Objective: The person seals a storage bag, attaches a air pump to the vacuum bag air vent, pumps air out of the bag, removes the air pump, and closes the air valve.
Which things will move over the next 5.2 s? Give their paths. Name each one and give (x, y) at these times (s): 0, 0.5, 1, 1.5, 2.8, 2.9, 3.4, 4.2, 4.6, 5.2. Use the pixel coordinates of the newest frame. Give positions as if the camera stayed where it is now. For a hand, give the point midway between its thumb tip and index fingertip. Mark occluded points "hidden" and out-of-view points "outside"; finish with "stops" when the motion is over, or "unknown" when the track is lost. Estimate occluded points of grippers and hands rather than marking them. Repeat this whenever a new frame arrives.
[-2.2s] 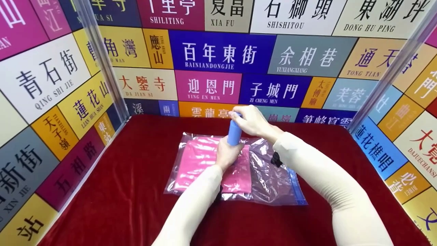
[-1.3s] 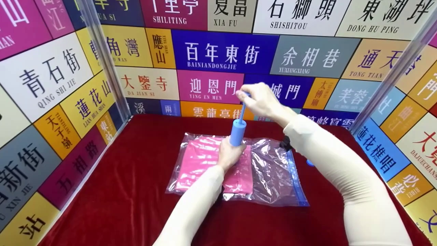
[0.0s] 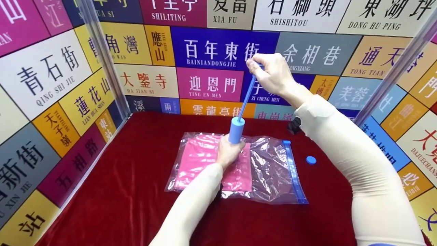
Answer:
right hand: (256, 65) (252, 69) (241, 87) (237, 103) (240, 104) (241, 102) (249, 75) (249, 66) (246, 75) (238, 102)

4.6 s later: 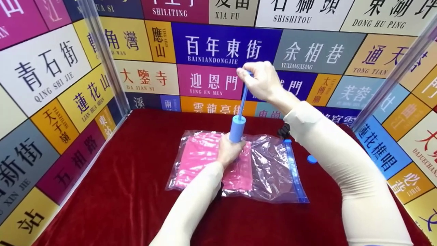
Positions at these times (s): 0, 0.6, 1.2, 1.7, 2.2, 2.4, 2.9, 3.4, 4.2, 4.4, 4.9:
right hand: (249, 73) (240, 101) (240, 110) (239, 109) (250, 80) (252, 72) (256, 66) (254, 71) (242, 105) (240, 110) (236, 113)

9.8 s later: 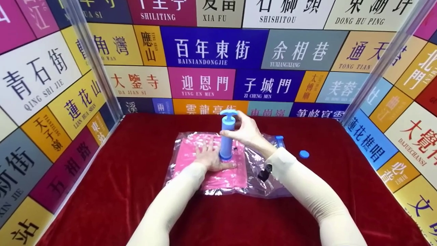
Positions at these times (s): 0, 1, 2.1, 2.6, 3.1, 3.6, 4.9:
right hand: (227, 121) (228, 125) (228, 127) (223, 122) (226, 130) (228, 127) (230, 122)

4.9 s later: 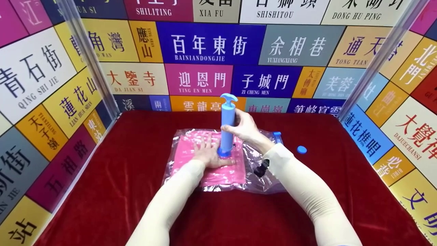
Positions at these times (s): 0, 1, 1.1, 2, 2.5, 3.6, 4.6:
blue hand air pump: (227, 126) (248, 116) (251, 116) (277, 107) (292, 108) (303, 120) (304, 120)
right hand: (228, 119) (249, 109) (252, 109) (279, 101) (295, 100) (307, 112) (306, 116)

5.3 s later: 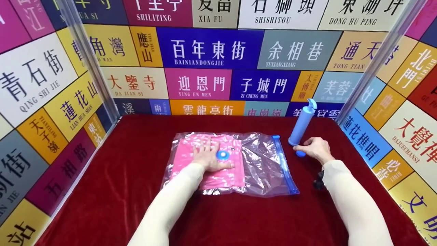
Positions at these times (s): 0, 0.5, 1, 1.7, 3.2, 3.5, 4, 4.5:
round blue valve cap: (300, 153) (300, 153) (299, 153) (297, 152) (258, 146) (248, 147) (230, 150) (223, 154)
right hand: (303, 144) (303, 150) (302, 151) (299, 151) (261, 144) (251, 145) (232, 149) (225, 151)

